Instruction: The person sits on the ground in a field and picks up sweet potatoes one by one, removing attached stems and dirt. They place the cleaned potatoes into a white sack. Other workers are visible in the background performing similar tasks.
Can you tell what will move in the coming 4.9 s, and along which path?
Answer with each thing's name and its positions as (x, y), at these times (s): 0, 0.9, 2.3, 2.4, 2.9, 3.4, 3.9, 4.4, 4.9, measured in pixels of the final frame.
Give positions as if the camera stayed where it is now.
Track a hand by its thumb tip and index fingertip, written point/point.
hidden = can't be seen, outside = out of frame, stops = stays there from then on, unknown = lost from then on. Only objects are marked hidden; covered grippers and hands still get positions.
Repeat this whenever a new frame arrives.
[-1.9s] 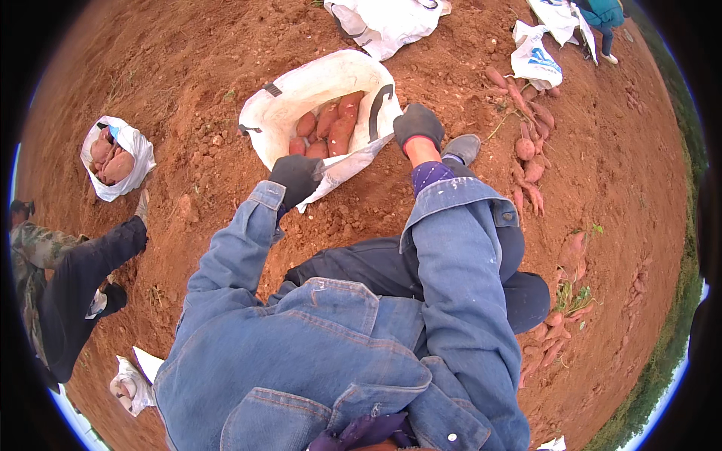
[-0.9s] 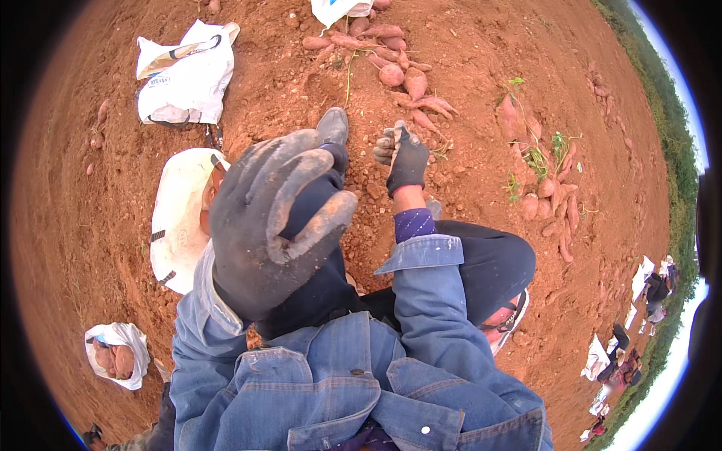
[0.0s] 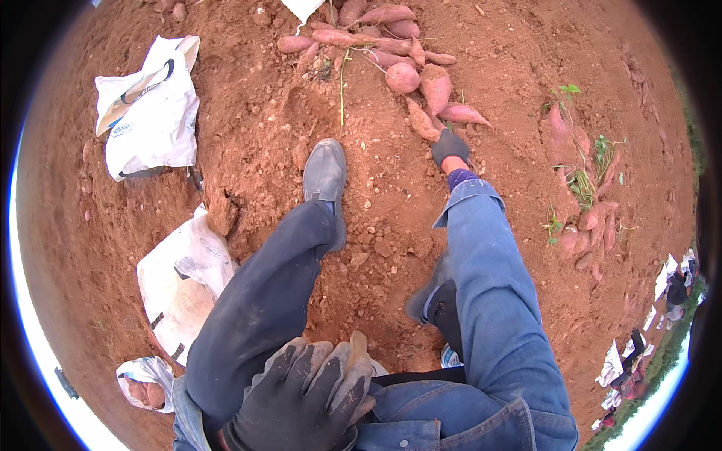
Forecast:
long tapered sweet potato: (422, 121) (494, 85) (578, 214) (568, 217) (560, 210) (580, 239) (581, 211) (561, 208) (563, 263)
left hand: (363, 403)/(361, 364) (461, 92)/(471, 89) (547, 234)/(537, 206) (547, 233)/(537, 208) (506, 220)/(501, 194) (527, 253)/(521, 226) (521, 225)/(499, 173) (523, 219)/(508, 193) (556, 257)/(537, 239)
right hand: (436, 140)/(442, 134) (517, 132)/(494, 131) (643, 145)/(572, 143) (607, 143)/(569, 139) (617, 132)/(562, 135) (643, 154)/(588, 153) (647, 155)/(591, 122) (587, 135)/(566, 147) (605, 160)/(559, 148)

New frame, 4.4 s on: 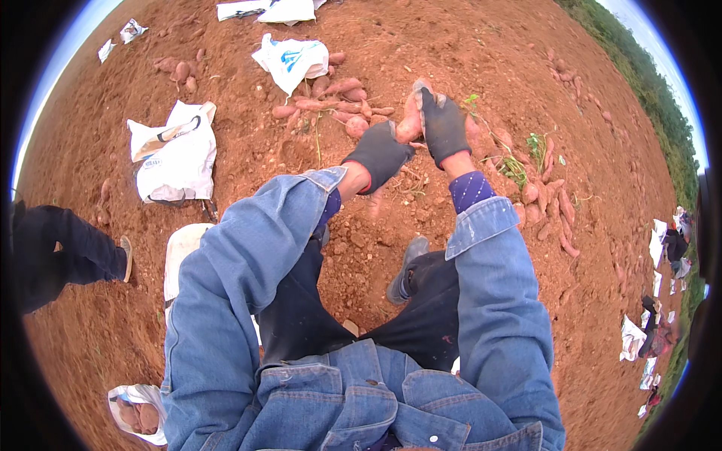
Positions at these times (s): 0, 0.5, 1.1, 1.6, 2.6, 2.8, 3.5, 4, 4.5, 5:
long tapered sweet potato: (411, 118) (412, 130) (376, 113) (411, 106) (347, 102) (140, 226) (208, 272) (210, 272) (204, 283) (196, 298)
left hand: (414, 147)/(407, 144) (425, 143)/(425, 153) (397, 129)/(415, 118) (412, 140)/(403, 151) (381, 135)/(382, 138) (235, 203)/(234, 186) (222, 277)/(217, 284) (231, 274)/(221, 272) (268, 128)/(258, 146) (398, 140)/(381, 142)
right hand: (420, 91)/(427, 108) (427, 93)/(416, 106) (427, 84)/(404, 107) (416, 80)/(398, 92) (424, 97)/(415, 107) (432, 85)/(422, 93) (436, 92)/(429, 100) (436, 107)/(431, 109) (429, 118)/(436, 119) (443, 114)/(445, 123)

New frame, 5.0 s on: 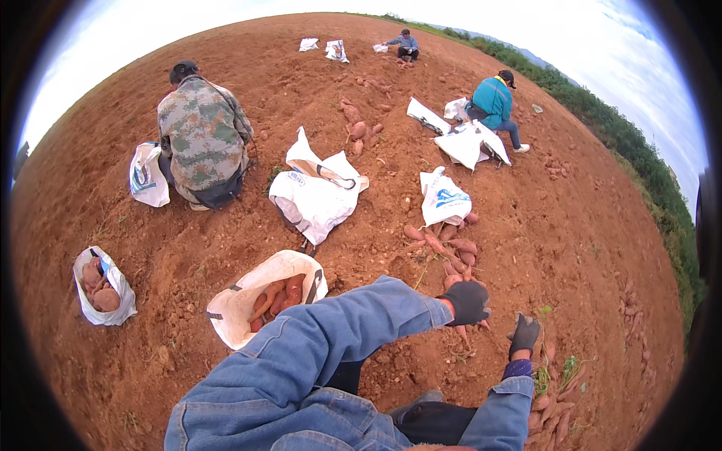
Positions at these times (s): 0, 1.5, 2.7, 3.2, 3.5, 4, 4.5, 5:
left hand: (487, 314)/(475, 309) (443, 239)/(433, 237) (466, 241)/(458, 243) (464, 242)/(455, 243) (462, 238)/(461, 244) (461, 242)/(457, 249) stops
right hand: (521, 312)/(518, 319) (511, 309)/(510, 313) (506, 303)/(503, 307) (508, 302)/(505, 309) stops

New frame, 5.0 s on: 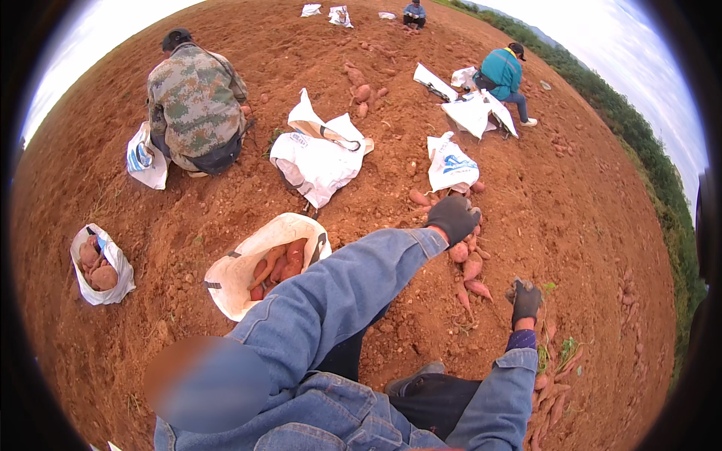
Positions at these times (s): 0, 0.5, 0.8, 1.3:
left hand: (477, 211)/(466, 214) (486, 225)/(472, 225) (494, 238)/(488, 236) (502, 257)/(500, 253)

